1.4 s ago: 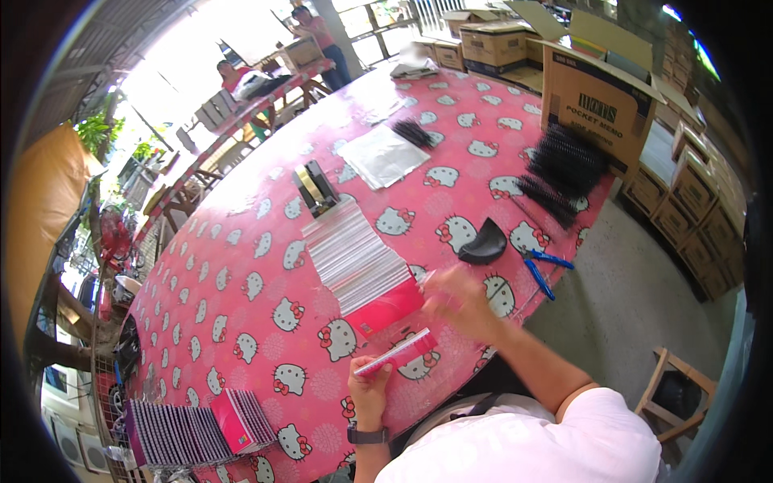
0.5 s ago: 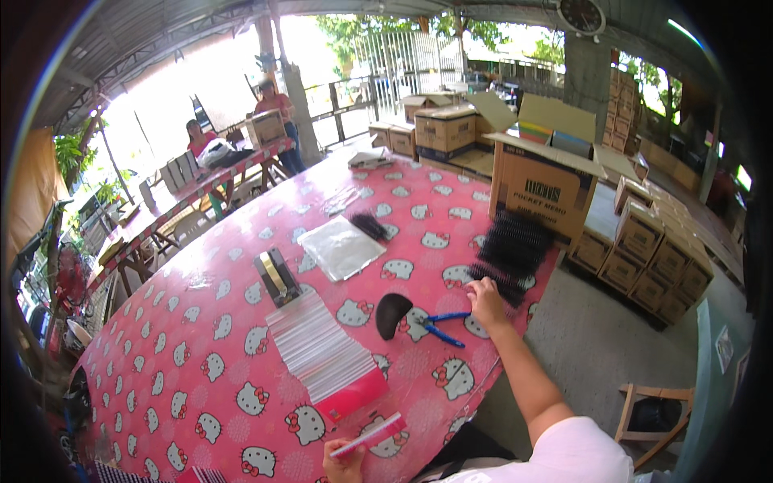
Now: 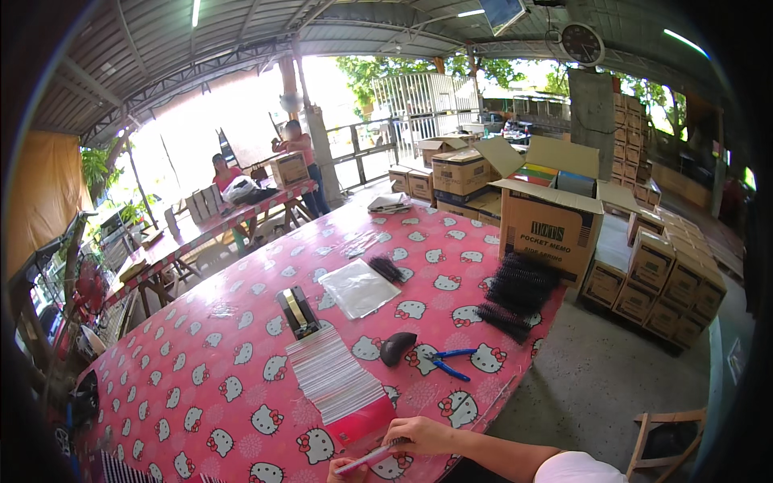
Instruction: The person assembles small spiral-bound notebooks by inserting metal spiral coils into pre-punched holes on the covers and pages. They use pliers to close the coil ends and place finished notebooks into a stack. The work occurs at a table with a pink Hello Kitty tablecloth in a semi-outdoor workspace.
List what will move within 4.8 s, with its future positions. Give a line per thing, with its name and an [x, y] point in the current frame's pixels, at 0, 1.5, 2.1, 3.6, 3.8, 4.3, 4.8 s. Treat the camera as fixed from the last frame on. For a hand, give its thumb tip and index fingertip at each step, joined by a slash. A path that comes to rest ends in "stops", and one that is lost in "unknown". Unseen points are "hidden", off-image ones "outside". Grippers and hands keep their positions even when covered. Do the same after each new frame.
pink pocket notebook: [367, 459] [357, 443] [353, 451] [357, 453] [356, 452] [355, 451] [359, 465]
black curved rubber pad: [397, 348] [397, 348] [397, 348] [399, 348] [411, 360] [402, 363] [406, 453]
black spiral coil: [417, 446] [410, 428] [412, 429] [422, 448] [419, 440] [417, 441] hidden
left hand: [366, 468]/[354, 461] [369, 445]/[368, 438] [374, 451]/[372, 441] [384, 449]/[373, 441] [380, 455]/[372, 444] [382, 455]/[374, 442] [371, 471]/[371, 456]
right hand: [390, 450]/[383, 443] [392, 438]/[382, 429] [390, 441]/[370, 420] [411, 345]/[409, 334] [423, 349]/[419, 342] [391, 373]/[410, 347] [410, 455]/[397, 455]

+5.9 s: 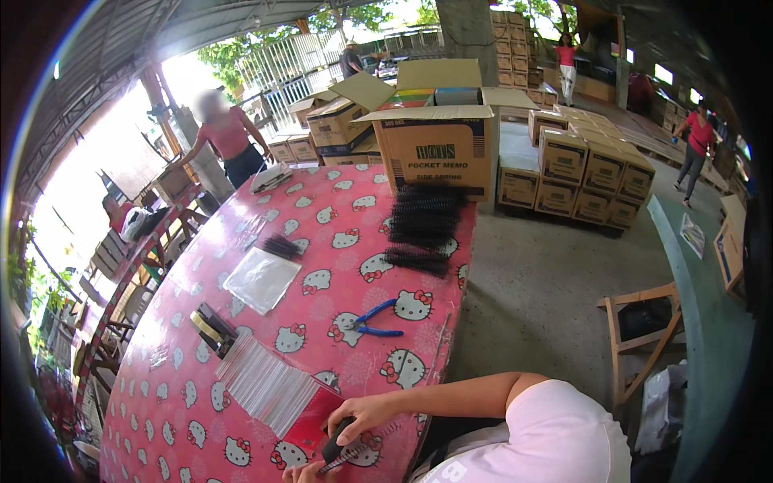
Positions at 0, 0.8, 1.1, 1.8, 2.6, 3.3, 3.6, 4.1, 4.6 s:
pink pocket notebook: [324, 467] [333, 467] [337, 470] [342, 458] [323, 470] outside outside outside outside
black curved rubber pad: [337, 440] [325, 462] [321, 455] [338, 359] [355, 351] stops
black spiral coil: [365, 444] [366, 454] [351, 469] [355, 446] [336, 459] outside outside hidden hidden
left hand: [333, 468]/[322, 464] [311, 481]/[301, 471] outside/[302, 473] [315, 475]/[306, 463] [331, 469]/[321, 466] [324, 480]/[315, 482] [319, 477]/[313, 479] outside outside
right hand: [339, 444]/[337, 441] [327, 461]/[321, 463] [324, 466]/[325, 460] [341, 381]/[334, 351] [327, 474]/[323, 461] [321, 482]/[318, 475] outside/[311, 477] [329, 456]/[312, 445] [339, 439]/[326, 432]

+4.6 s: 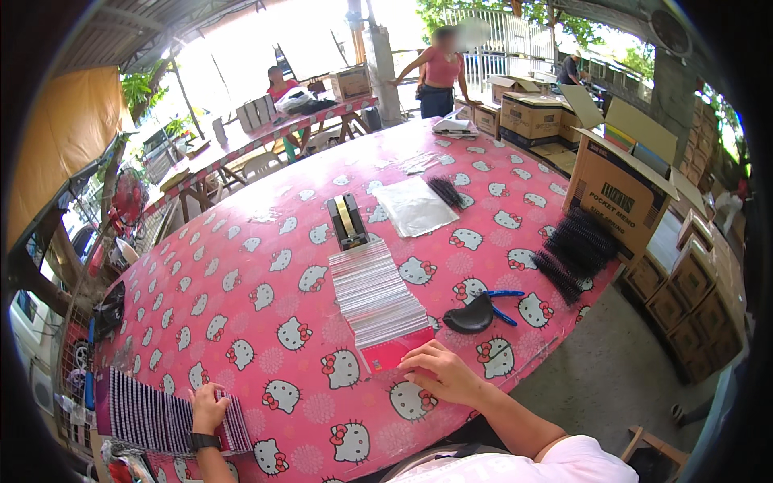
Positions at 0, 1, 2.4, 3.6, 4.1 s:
pink pocket notebook: [397, 350] [381, 402] [382, 392] stops
black spiral coil: hidden hidden [536, 241] [455, 370] [451, 371]
left hand: [227, 400]/[219, 393] [377, 405]/[370, 396] [398, 391]/[399, 376] [408, 391]/[407, 382] [408, 391]/[407, 382]
right hand: [408, 379]/[403, 366] [401, 373]/[396, 368] [534, 244]/[534, 237] [440, 382]/[430, 376] [440, 383]/[428, 375]

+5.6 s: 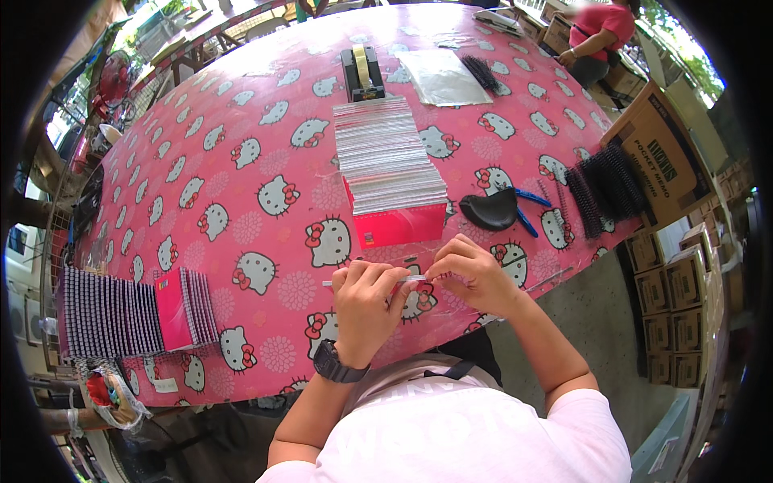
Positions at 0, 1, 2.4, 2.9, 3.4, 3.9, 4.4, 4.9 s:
pink pocket notebook: [377, 281] [378, 282] [388, 294] [387, 303] [387, 301] [386, 293] stops
black curved rubber pad: [489, 210] [485, 207] [442, 286] [432, 293] [456, 256] [471, 250] stops
black spiral coil: [459, 275] [461, 279] [443, 307] [431, 316] [446, 307] [429, 294] stops
left hand: [413, 285]/[405, 271] [422, 294]/[416, 284] [411, 307]/[404, 277] [407, 312]/[401, 282] [406, 309]/[400, 293] [393, 297]/[389, 286] stops
right hand: [438, 281]/[429, 269] [463, 223]/[503, 185] [444, 294]/[426, 279] [429, 298]/[419, 281] [444, 283]/[447, 248] [407, 297]/[410, 284] [406, 298]/[408, 287] [405, 295]/[394, 274]

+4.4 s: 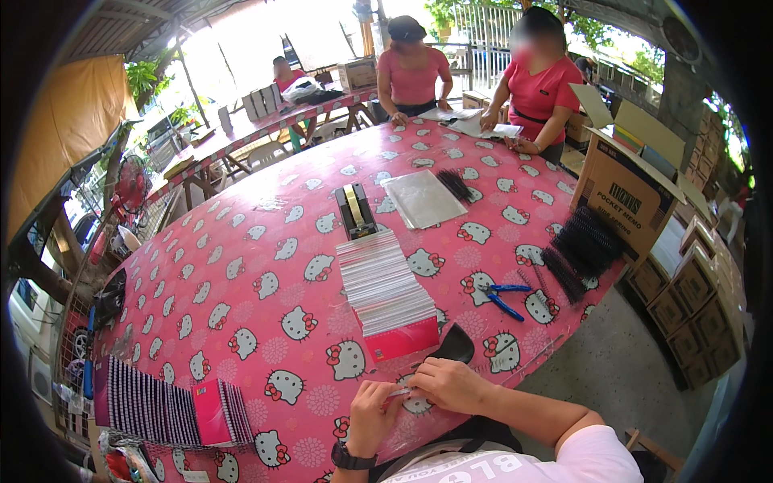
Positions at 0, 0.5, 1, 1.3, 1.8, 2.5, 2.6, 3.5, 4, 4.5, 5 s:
pink pocket notebook: [396, 394] [398, 393] [402, 392] [411, 395] [411, 398] [411, 395] [411, 396] [420, 392] [400, 388] [393, 398] [226, 400]
black curved rubber pad: [455, 345] [455, 345] [455, 345] [455, 345] [451, 357] [427, 382] [427, 384] [481, 307] stops
black spiral coil: [432, 391] [433, 391] [439, 390] [453, 389] [441, 391] [433, 395] [433, 396] [432, 386] [405, 384] [390, 389] [207, 384]
left hand: [403, 397]/[399, 389] [401, 396]/[397, 387] [409, 396]/[405, 386] [413, 398]/[408, 387] [394, 404]/[384, 385] [381, 401]/[377, 384] [381, 401]/[377, 384] [382, 392]/[380, 376] [388, 389]/[384, 381] [393, 390]/[387, 383] [191, 413]/[193, 408]
right hand: [415, 396]/[415, 386] [414, 393]/[402, 378] [417, 393]/[403, 365] [462, 365]/[462, 322] [448, 382]/[447, 352] [427, 387]/[416, 380] [431, 388]/[416, 381] [473, 324]/[485, 294] [396, 395]/[394, 376] [396, 390]/[393, 383] [444, 353]/[443, 325]

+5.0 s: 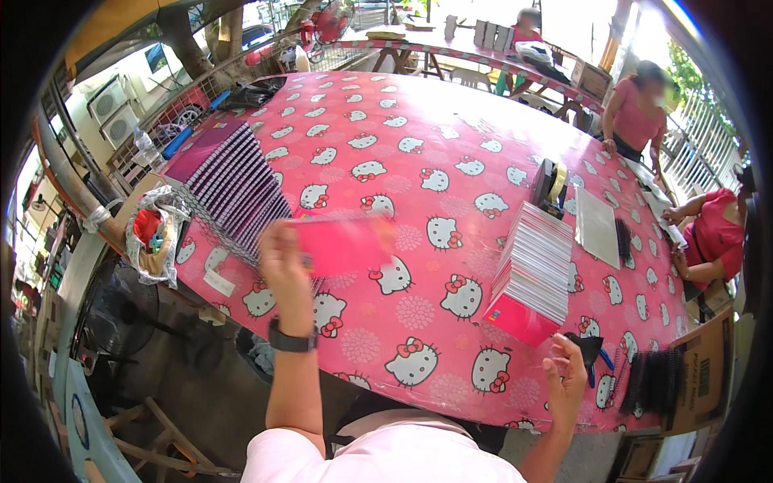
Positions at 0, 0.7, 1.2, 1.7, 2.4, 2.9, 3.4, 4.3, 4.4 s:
pink pocket notebook: [341, 245] [295, 238] stops
pink pocket notebook: [521, 321] [513, 318] [486, 337] [481, 350] [485, 343] [489, 348] [487, 351] [470, 364] [472, 369]
black curved rubber pad: [586, 350] [586, 350] [586, 350] [586, 350] [586, 350] [586, 350] [586, 350] [528, 394] [518, 384]
black spiral coil: [338, 217] [300, 252] [279, 273] stops
black spiral coil: hidden hidden hidden hidden [594, 365] [542, 382] [537, 381] [522, 409] [509, 404]
left hand: [289, 231]/[293, 227] [316, 264]/[305, 250] [467, 338]/[467, 314] [481, 356]/[496, 353] [500, 352]/[513, 345] [503, 360]/[512, 356] [509, 374]/[518, 359] [481, 384]/[484, 373] [481, 383]/[483, 373]
right hand: [544, 359]/[557, 337] [535, 320]/[546, 305] [514, 347]/[521, 341] [594, 341]/[596, 340] [587, 367]/[588, 354] [526, 372]/[525, 360] [527, 373]/[533, 349] [531, 402]/[509, 386] [517, 389]/[507, 372]

